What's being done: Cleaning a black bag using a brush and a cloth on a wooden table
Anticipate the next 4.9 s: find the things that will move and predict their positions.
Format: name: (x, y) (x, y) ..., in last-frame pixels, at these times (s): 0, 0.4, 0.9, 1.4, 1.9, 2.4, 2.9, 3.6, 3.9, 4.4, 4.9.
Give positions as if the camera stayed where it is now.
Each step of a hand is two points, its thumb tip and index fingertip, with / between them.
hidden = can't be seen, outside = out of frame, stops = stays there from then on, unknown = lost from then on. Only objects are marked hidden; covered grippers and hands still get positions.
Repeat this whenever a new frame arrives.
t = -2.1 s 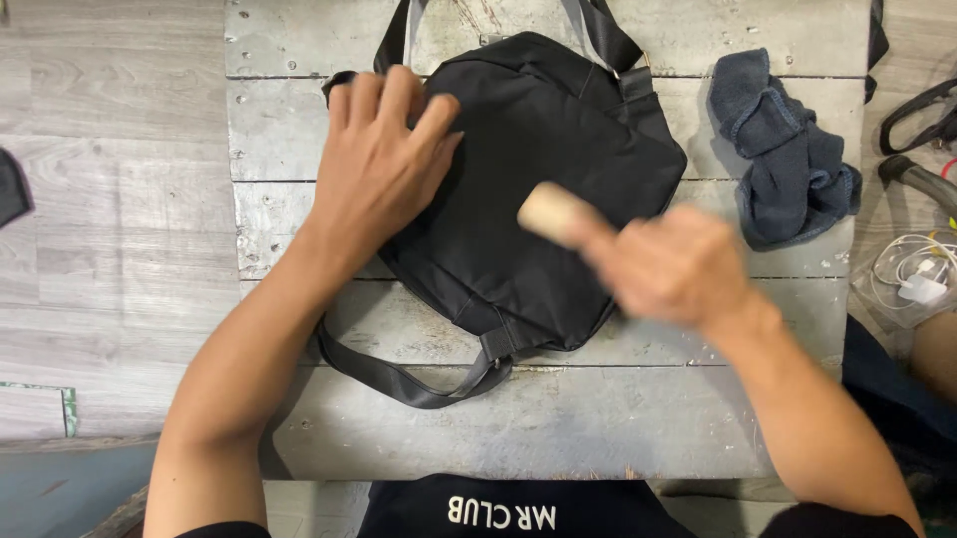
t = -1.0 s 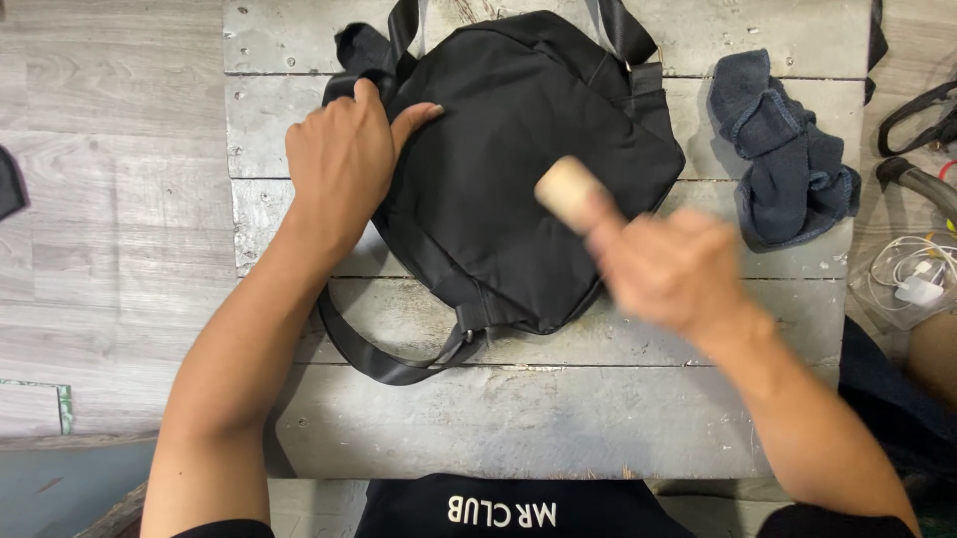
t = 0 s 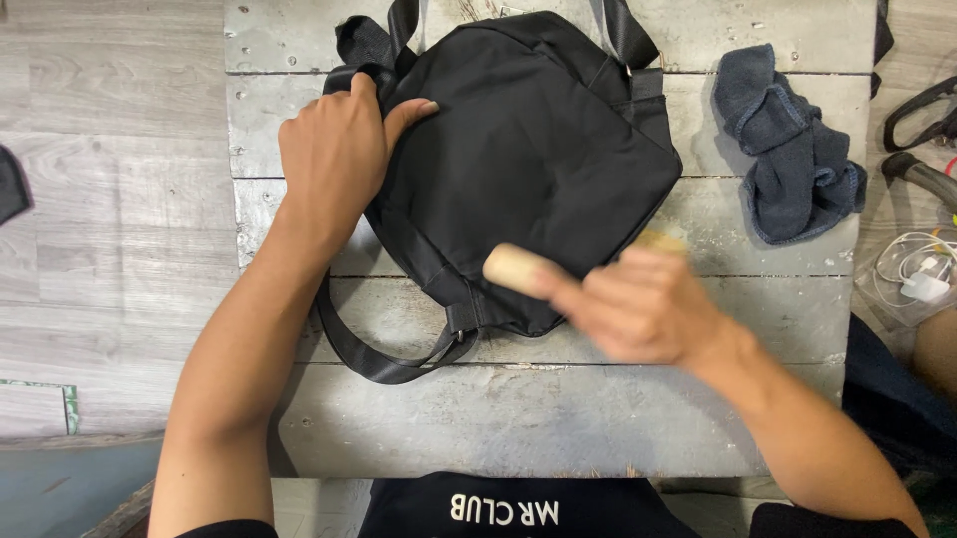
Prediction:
black backpack: (520, 172) (510, 165) (510, 164) (507, 165) (507, 164) (506, 163) (514, 170) (574, 189) (574, 196) (573, 198) (572, 206)
wooden brush: (553, 285) (547, 292) (594, 237) (653, 182) (652, 188) (596, 237) (539, 299) (554, 250) (576, 211) (529, 281) (551, 270)
left hand: (431, 103)/(361, 116) (419, 93)/(349, 106) (416, 92)/(346, 108) (414, 93)/(343, 106) (413, 90)/(346, 104) (413, 90)/(345, 102) (421, 100)/(353, 116) (468, 155)/(404, 171) (469, 159)/(408, 167) (468, 162)/(408, 171) (476, 128)/(441, 105)
right hand: (565, 285)/(540, 271) (558, 298)/(531, 287) (596, 247)/(585, 201) (670, 194)/(656, 164) (674, 204)/(651, 169) (598, 245)/(584, 206) (552, 300)/(526, 282) (568, 271)/(563, 274) (589, 224)/(568, 196) (555, 276)/(512, 265) (575, 272)/(538, 257)

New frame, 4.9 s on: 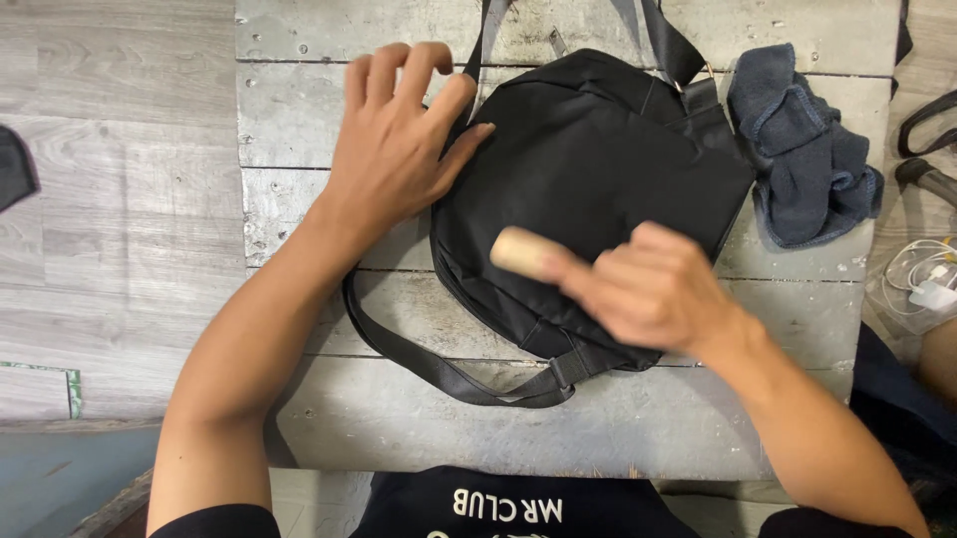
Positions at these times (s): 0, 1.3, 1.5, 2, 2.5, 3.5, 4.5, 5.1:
black backpack: (586, 203) (582, 217) (582, 215) (592, 220) (591, 228) (590, 229) (586, 210) (581, 193)
wooden brush: (562, 267) (567, 129) (526, 192) (562, 161) (507, 277) (525, 298) (539, 325) (551, 315)
left hand: (490, 122)/(456, 97) (465, 131)/(444, 145) (464, 132)/(448, 139) (484, 144)/(460, 146) (485, 139)/(461, 145) (487, 141)/(462, 143) (479, 115)/(447, 127) (468, 105)/(439, 117)
right hand: (587, 270)/(550, 254) (577, 138)/(544, 112) (533, 201)/(499, 181) (569, 176)/(545, 147) (522, 283)/(478, 271) (547, 310)/(499, 293) (555, 336)/(512, 320) (565, 321)/(525, 316)

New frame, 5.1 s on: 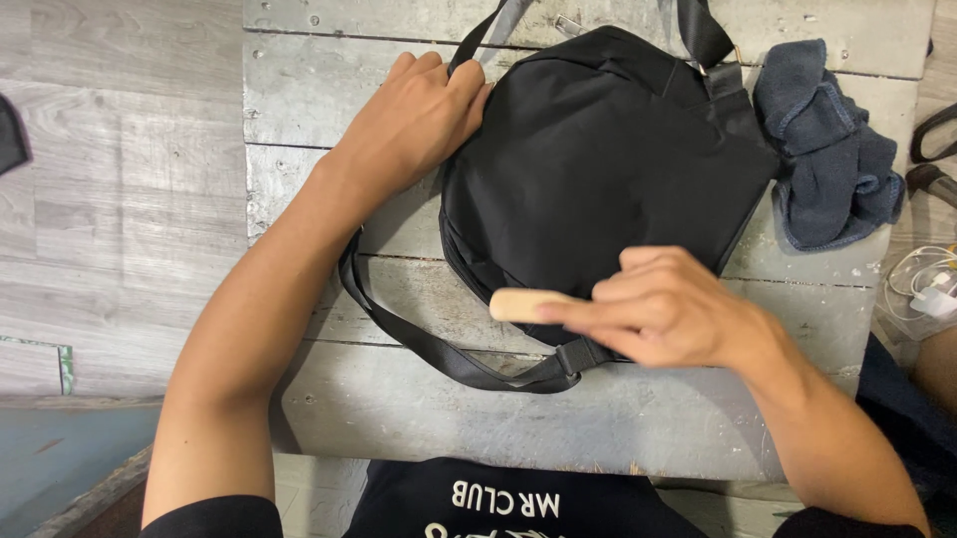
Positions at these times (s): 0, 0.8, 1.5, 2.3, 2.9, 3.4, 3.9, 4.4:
black backpack: (598, 187) (595, 187) (597, 194) (591, 202) (593, 202) (604, 221) (605, 227) (603, 235)
wooden brush: (565, 311) (583, 262) (596, 219) (515, 217) (521, 194) (577, 166) (578, 117) (581, 137)
left hand: (487, 90)/(456, 102) (484, 90)/(453, 101) (492, 99)/(455, 112) (489, 98)/(455, 107) (489, 99)/(455, 107) (487, 163)/(450, 172) (501, 207)/(444, 191) (500, 213)/(441, 202)
right hand: (578, 318)/(539, 311) (606, 261)/(566, 251) (599, 230)/(626, 255) (537, 225)/(491, 207) (539, 205)/(497, 184) (599, 179)/(556, 143) (597, 131)/(570, 89) (590, 154)/(566, 116)

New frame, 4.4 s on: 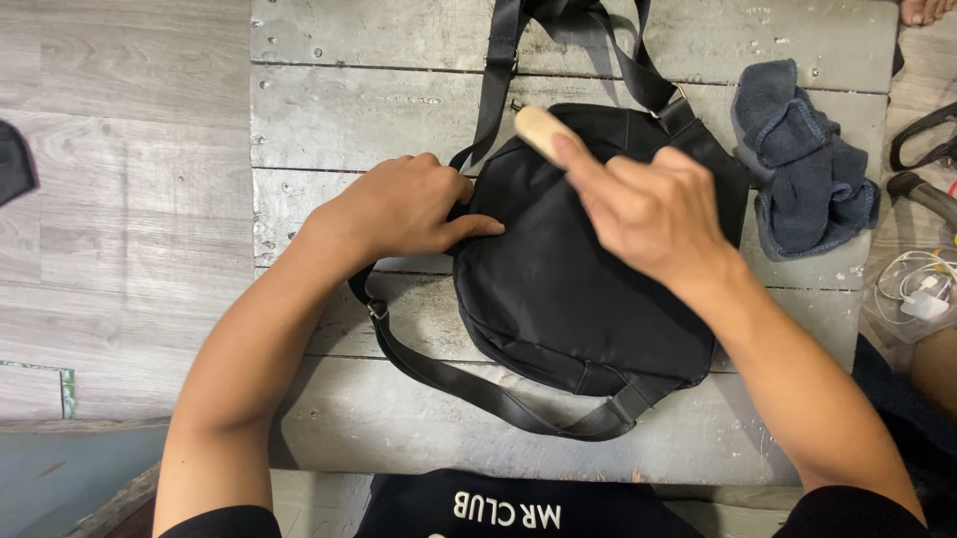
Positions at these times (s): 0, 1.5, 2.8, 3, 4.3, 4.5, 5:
wooden brush: (574, 155) (640, 174) (600, 182) (550, 240) (573, 241) (557, 311) (559, 346)
left hand: (499, 228)/(443, 219) (557, 227)/(557, 129) (512, 280)/(523, 85) (502, 277)/(515, 82) (500, 168)/(529, 98) stops
right hand: (583, 171)/(560, 136) (658, 184)/(641, 142) (617, 196)/(589, 164) (566, 241)/(527, 227) (587, 245)/(560, 220) (577, 313)/(536, 296) (572, 361)/(532, 338)

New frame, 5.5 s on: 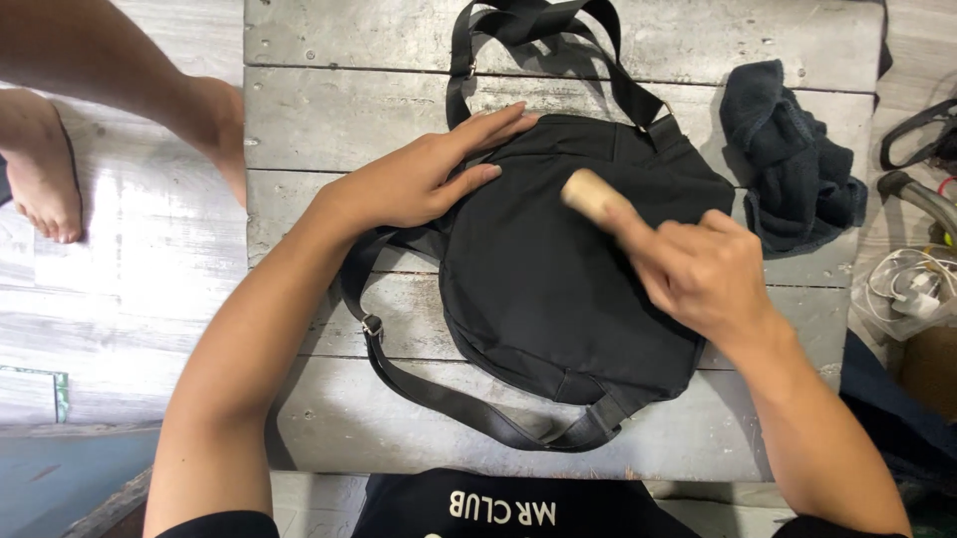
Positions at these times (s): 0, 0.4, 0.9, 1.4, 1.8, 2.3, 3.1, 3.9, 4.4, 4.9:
wooden brush: (621, 218) (571, 296) (467, 94) (479, 110) (471, 109) (475, 113) (479, 114) (490, 119) (496, 124) (495, 126)
dark blue cloth: (790, 158) (790, 158) (779, 130) (602, 156) (593, 151) (490, 245) (499, 281) (520, 319) (593, 267) (548, 322)
left hand: (495, 168)/(523, 102) (558, 341)/(603, 243) (487, 130)/(433, 140) (505, 180)/(445, 162) (494, 180)/(451, 167) (493, 184)/(454, 168) (496, 184)/(459, 164) (495, 194)/(462, 171) (496, 186)/(464, 162) (494, 184)/(465, 160)
right hand: (642, 236)/(612, 206) (572, 305)/(546, 284) (760, 170)/(801, 107) (626, 168)/(614, 125) (621, 166)/(598, 123) (529, 234)/(506, 237) (517, 278)/(484, 286) (498, 329)/(482, 329) (613, 280)/(583, 268) (556, 331)/(522, 334)

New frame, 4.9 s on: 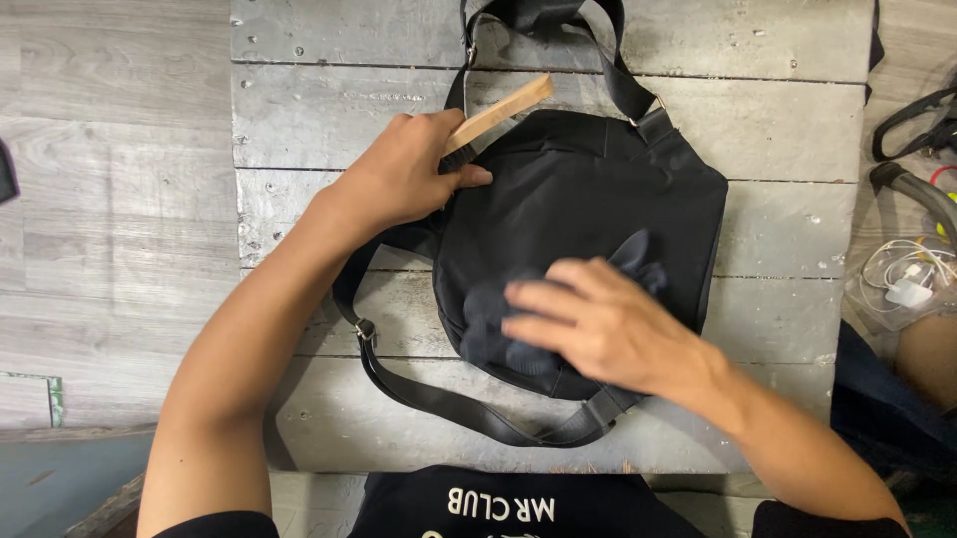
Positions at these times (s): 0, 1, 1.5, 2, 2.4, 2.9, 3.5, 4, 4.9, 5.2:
black backpack: (577, 248) (578, 247) (577, 250) (584, 245) (595, 222) (599, 221) (598, 223) (597, 224) (494, 191) (490, 190)
wooden brush: (486, 121) (484, 118) (487, 117) (486, 122) (486, 120) (486, 121) (518, 165) (682, 189) (579, 304) (644, 195)
dark blue cloth: (541, 317) (582, 338) (626, 326) (613, 355) (650, 217) (584, 222) (801, 140) stops
left hand: (486, 180)/(456, 155) (483, 176)/(453, 158) (484, 177)/(452, 160) (482, 177)/(452, 162) (485, 174)/(439, 162) (485, 174)/(442, 163) (469, 164)/(472, 167) (556, 221)/(589, 149) (514, 206)/(512, 107) (513, 197)/(521, 95)
right hand: (550, 325)/(516, 329) (600, 352)/(574, 353) (643, 342)/(618, 344) (625, 376)/(598, 387) (666, 236)/(627, 211) (614, 230)/(560, 216) (755, 180)/(801, 117) (690, 207)/(707, 211) (593, 311)/(613, 311) (664, 224)/(660, 210)

